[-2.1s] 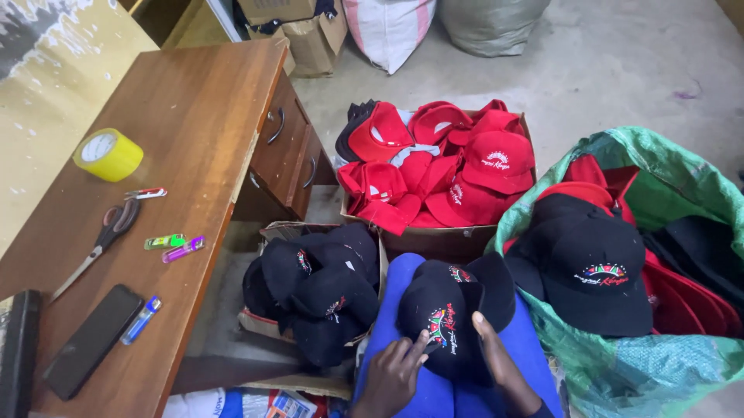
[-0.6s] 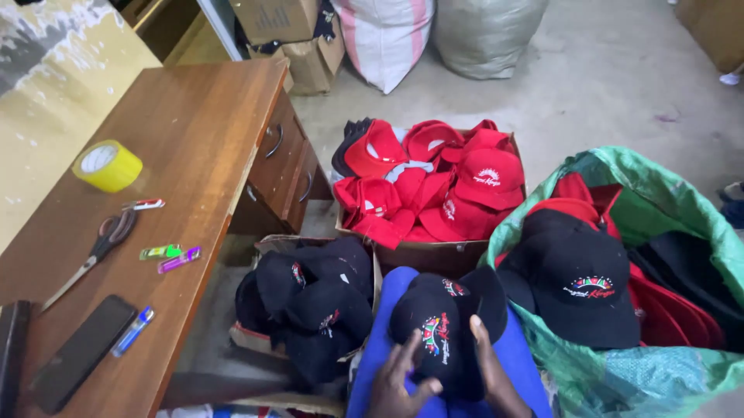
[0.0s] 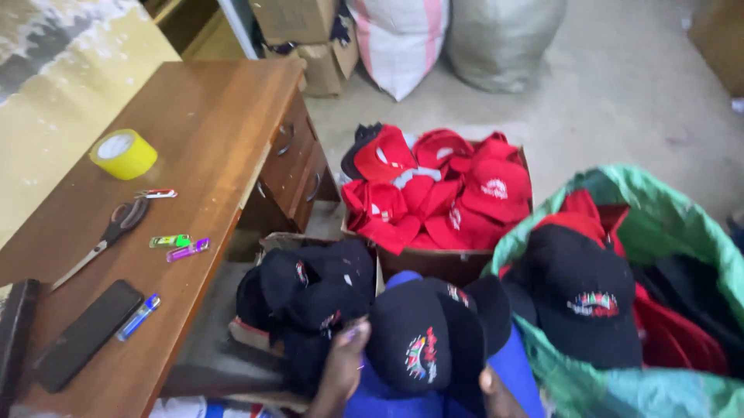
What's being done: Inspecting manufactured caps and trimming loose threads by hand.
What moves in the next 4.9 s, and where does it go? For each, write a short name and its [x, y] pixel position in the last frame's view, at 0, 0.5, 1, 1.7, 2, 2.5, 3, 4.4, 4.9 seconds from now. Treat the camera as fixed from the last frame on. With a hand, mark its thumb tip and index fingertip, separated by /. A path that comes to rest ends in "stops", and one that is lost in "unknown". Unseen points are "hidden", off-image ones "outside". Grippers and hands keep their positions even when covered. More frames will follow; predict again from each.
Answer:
black cap with embroidered logo: [416, 339] hidden hidden hidden hidden hidden outside stops
black cap with embroidered logo: [467, 302] [445, 331] [473, 343] [448, 316] [447, 317] [450, 328] [448, 332] [406, 338] [430, 341]
purple thread snips: [352, 333] [396, 327] [433, 322] [398, 304] [402, 308] [398, 303] [395, 305] [354, 309] [375, 310]
left hand: [361, 326]/[374, 319] [308, 401]/[305, 400] [438, 332]/[440, 313] [408, 300]/[417, 290] [408, 305]/[415, 295] [405, 300]/[413, 293] [403, 299]/[412, 295] [368, 309]/[380, 307] [387, 307]/[389, 315]
right hand: [477, 372]/[457, 343] [482, 317]/[511, 306] [502, 359]/[517, 356] [478, 359]/[486, 332] [487, 344]/[487, 330] [499, 331]/[477, 320] [497, 341]/[475, 333] [494, 346]/[474, 325] [485, 353]/[460, 344]

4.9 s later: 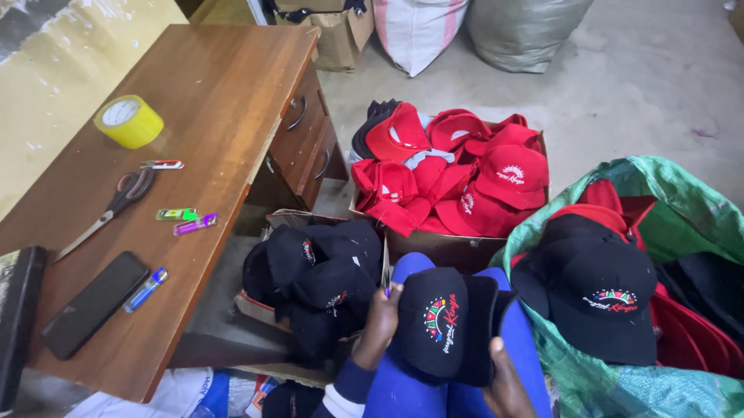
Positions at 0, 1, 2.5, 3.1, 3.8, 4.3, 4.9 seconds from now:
purple thread snips: [388, 289] [400, 321] [412, 330] [415, 331] [418, 328] [414, 328] [407, 332]
left hand: [401, 287]/[402, 295] [406, 334]/[414, 316] [412, 340]/[424, 326] [414, 340]/[424, 326] [416, 340]/[428, 323] [415, 336]/[428, 320] [429, 342]/[420, 308]
right hand: [499, 343]/[473, 331] [450, 347]/[454, 328] [458, 341]/[464, 326] stops

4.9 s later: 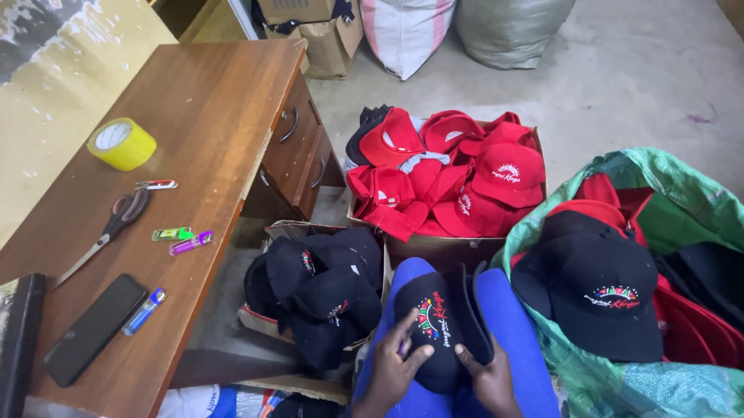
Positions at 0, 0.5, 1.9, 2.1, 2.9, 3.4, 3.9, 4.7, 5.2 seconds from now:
black cap with embroidered logo: [436, 326] [435, 328] [500, 327] [496, 328] [457, 316] [452, 324] [447, 325] [447, 322] [429, 294]
purple thread snips: [406, 343] hidden [498, 396] [502, 392] [457, 362] [435, 348] hidden hidden [407, 322]
left hand: [428, 351]/[417, 318] [427, 353]/[423, 318] [494, 384]/[511, 360] [491, 383]/[509, 363] [451, 340]/[452, 312] [434, 360]/[440, 336] [433, 360]/[445, 339] [432, 355]/[445, 334] [409, 353]/[415, 322]
right hand: [460, 352]/[466, 331] [457, 351]/[464, 326] [563, 343]/[525, 331] [561, 348]/[537, 363] [496, 343]/[474, 336] [505, 325]/[480, 306] [500, 321]/[480, 307] [494, 322]/[485, 315] [459, 362]/[445, 346]

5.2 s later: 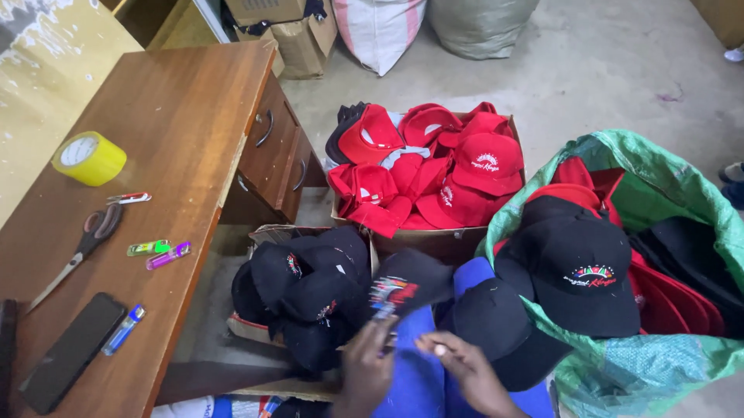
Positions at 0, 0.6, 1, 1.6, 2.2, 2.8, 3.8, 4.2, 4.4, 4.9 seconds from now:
plain black cap: [507, 331] [487, 333] [457, 332] [575, 266] [644, 254] [588, 259] [653, 247] [653, 247] [673, 292] [715, 386]
purple thread snips: [385, 319] [391, 315] [396, 312] [387, 312] [409, 326] [412, 325] [406, 317] [410, 318] [406, 315] [406, 321]
left hand: [388, 350]/[392, 319] [329, 382]/[337, 368] [403, 313]/[420, 308] [394, 305]/[409, 301] [416, 313]/[431, 320] stops
right hand: [438, 355]/[424, 340] [539, 342]/[540, 369] [509, 369]/[506, 348] [611, 318]/[607, 305] [624, 300]/[618, 284] [606, 300]/[591, 310] [611, 306]/[589, 315] [624, 320]/[607, 315] [592, 314]/[592, 317] [638, 334]/[633, 318]

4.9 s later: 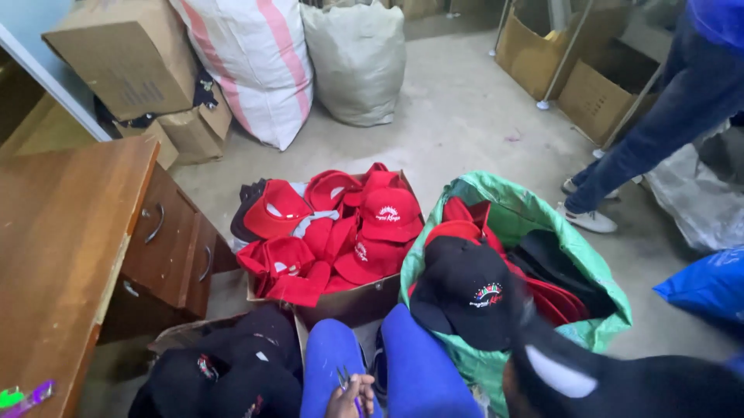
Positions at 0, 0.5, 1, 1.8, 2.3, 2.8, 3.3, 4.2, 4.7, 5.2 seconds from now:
plain black cap: [604, 377] [482, 282] [554, 265] [533, 256] [533, 256] [533, 256] [533, 256] [533, 256] [533, 256] hidden
red cap with white logo: [300, 287] [300, 287] [300, 287] [301, 270] [345, 248] [384, 355] [388, 375] [351, 401] stops
purple thread snips: [349, 388] [347, 392] [350, 390] [321, 322] [303, 280] hidden hidden [329, 406] [317, 401] [318, 399]
left hand: [356, 375]/[373, 376] [356, 375]/[374, 378] [354, 374]/[370, 378] [317, 296]/[321, 292] [316, 276]/[318, 270] [342, 394]/[349, 391] outside outside/[329, 387] [318, 415]/[330, 396] [316, 414]/[330, 394]
right hand: [544, 346]/[537, 332] [492, 328]/[485, 332] [528, 315]/[511, 314] [372, 343]/[366, 347] [410, 303]/[380, 314] [447, 358]/[418, 350] [437, 355]/[416, 353] outside/[383, 390] outside/[385, 384] outside/[385, 385]

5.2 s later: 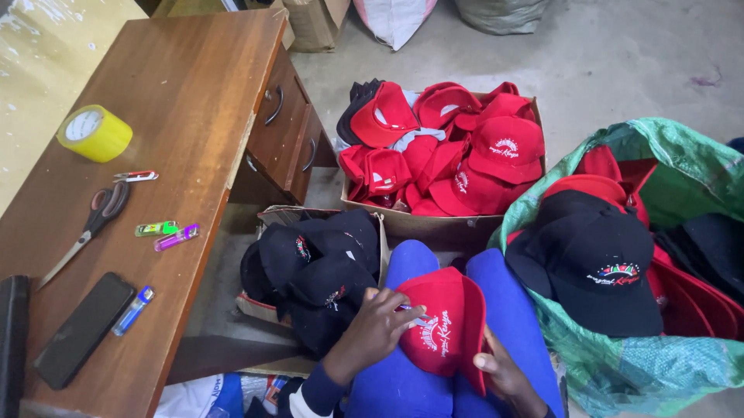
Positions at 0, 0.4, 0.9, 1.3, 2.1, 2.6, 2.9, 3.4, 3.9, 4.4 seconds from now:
purple thread snips: [410, 312] [413, 313] [415, 312] [414, 319] [425, 343] [423, 341] [422, 339] [422, 337] [428, 338] [423, 333]
left hand: [407, 325]/[423, 312] [410, 318]/[422, 311] [416, 321]/[428, 310] [422, 329]/[421, 306] [419, 350]/[426, 327] [418, 348]/[427, 329] [418, 346]/[427, 329] [417, 346]/[426, 326] [422, 347]/[431, 327] [416, 343]/[430, 322]
right hand: [475, 359]/[464, 317] [474, 359]/[464, 317] [478, 355]/[462, 316] [495, 326]/[467, 318] [495, 319]/[464, 310] [496, 318]/[466, 311] [497, 322]/[466, 314] [486, 334]/[469, 309] stops

